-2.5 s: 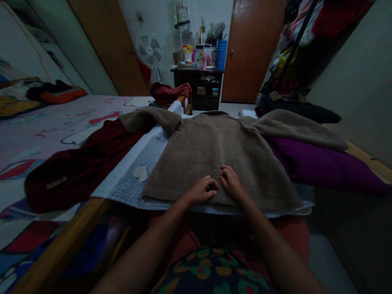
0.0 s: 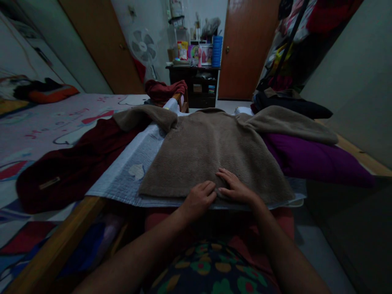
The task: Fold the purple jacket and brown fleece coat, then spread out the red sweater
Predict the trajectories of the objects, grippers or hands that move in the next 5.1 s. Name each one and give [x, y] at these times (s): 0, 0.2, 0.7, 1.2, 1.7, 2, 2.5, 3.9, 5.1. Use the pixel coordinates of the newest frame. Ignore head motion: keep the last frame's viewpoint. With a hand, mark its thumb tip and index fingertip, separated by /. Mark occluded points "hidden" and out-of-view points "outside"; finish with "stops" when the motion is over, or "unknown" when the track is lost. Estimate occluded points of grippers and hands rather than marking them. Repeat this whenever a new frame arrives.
left hand: [213, 197]/[215, 197] [214, 199]/[216, 198] [211, 200]/[217, 198] [216, 178]/[221, 173] [222, 185]/[221, 171] [220, 166]/[221, 158] [223, 169]/[221, 158] stops
right hand: [220, 190]/[215, 174] [218, 192]/[215, 174] [217, 188]/[215, 174] [219, 188]/[217, 173] [231, 175]/[227, 163] [224, 161]/[224, 153] [229, 156]/[236, 150] [229, 150]/[234, 146] [267, 128]/[269, 123]

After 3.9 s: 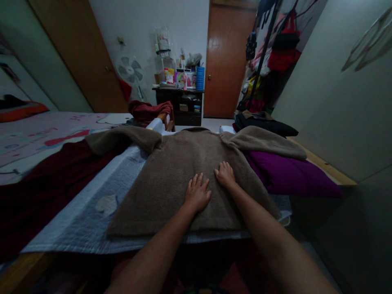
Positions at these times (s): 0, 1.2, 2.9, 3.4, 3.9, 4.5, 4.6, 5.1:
left hand: [210, 192]/[208, 180] [209, 191]/[208, 180] [209, 192]/[208, 180] [203, 174]/[204, 166] [219, 175]/[202, 152] [202, 176]/[190, 162] [201, 175]/[192, 161] [182, 161]/[184, 151]
right hand: [215, 169]/[220, 164] [247, 147]/[249, 141] [233, 142]/[231, 141] [219, 157]/[214, 160] [203, 177]/[198, 163] [238, 175]/[238, 162] [234, 187]/[226, 168] [221, 192]/[212, 180]

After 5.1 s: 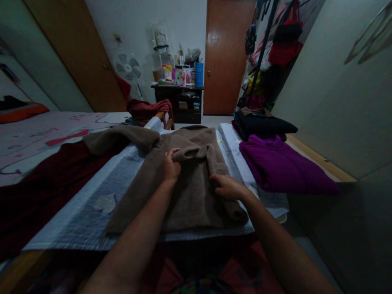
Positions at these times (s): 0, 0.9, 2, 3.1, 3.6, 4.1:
left hand: [179, 160]/[181, 150] [166, 163]/[168, 151] [212, 208]/[210, 209] [198, 178]/[201, 175] [198, 162]/[193, 156] [197, 152]/[193, 146]
right hand: [218, 190]/[209, 178] [204, 191]/[202, 176] [212, 190]/[211, 179] [207, 183]/[208, 172] [205, 153]/[205, 154] [203, 156]/[202, 151]

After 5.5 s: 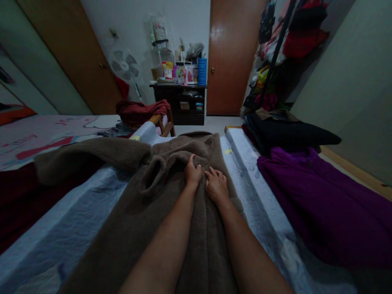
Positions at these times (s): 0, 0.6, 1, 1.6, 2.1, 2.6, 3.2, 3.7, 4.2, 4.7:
brown fleece coat: [176, 194] [177, 193] [178, 194] [178, 194] [178, 194] [178, 193] [178, 193] [178, 192] [177, 190] [179, 185]
left hand: [199, 165]/[194, 154] [204, 166]/[214, 161] [211, 168]/[210, 166] [211, 165]/[211, 165] [206, 158]/[207, 162] [205, 159]/[206, 160] [231, 155]/[228, 158] [206, 165]/[208, 161] stops
right hand: [208, 179]/[204, 172] [213, 178]/[209, 171] [218, 177]/[212, 171] [219, 176]/[212, 172] [220, 176]/[215, 169] [215, 178]/[213, 170] [214, 175]/[214, 169] [212, 178]/[212, 168] [213, 166]/[213, 163] [208, 155]/[208, 149]

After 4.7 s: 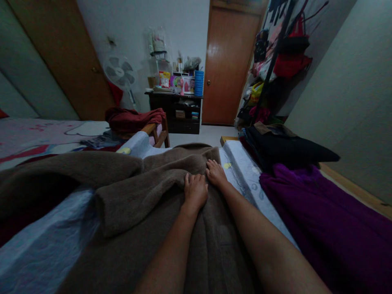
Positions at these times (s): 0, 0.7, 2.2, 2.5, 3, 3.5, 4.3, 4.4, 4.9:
right hand: [206, 169]/[206, 163] [216, 151]/[215, 148] [206, 160]/[211, 153] [206, 160]/[211, 154] [209, 160]/[210, 156] [206, 160]/[210, 155] [217, 165]/[219, 165] stops

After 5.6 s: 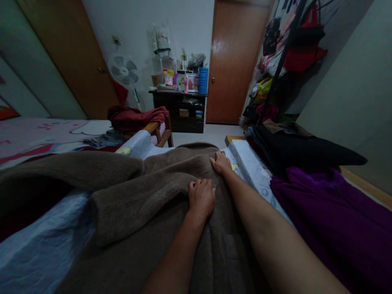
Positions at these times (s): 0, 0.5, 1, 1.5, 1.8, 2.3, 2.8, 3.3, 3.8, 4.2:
brown fleece coat: [174, 208] [174, 210] [176, 219] [175, 225] [174, 228] [175, 237] [168, 244] [168, 253] [168, 260] [167, 269]
left hand: [214, 188]/[213, 185] [214, 188]/[212, 184] [210, 185]/[211, 181] [211, 186]/[212, 182] [210, 193]/[214, 185] [215, 212]/[219, 205] [233, 280]/[227, 244] [231, 278]/[227, 243] outside/[229, 257] outside
right hand: [211, 158]/[216, 153] [215, 163]/[215, 162] [218, 185]/[215, 178] [219, 226]/[218, 208] [220, 229]/[218, 212] [229, 240]/[226, 223] [234, 232]/[231, 218] [239, 288]/[232, 254] outside/[238, 292] outside

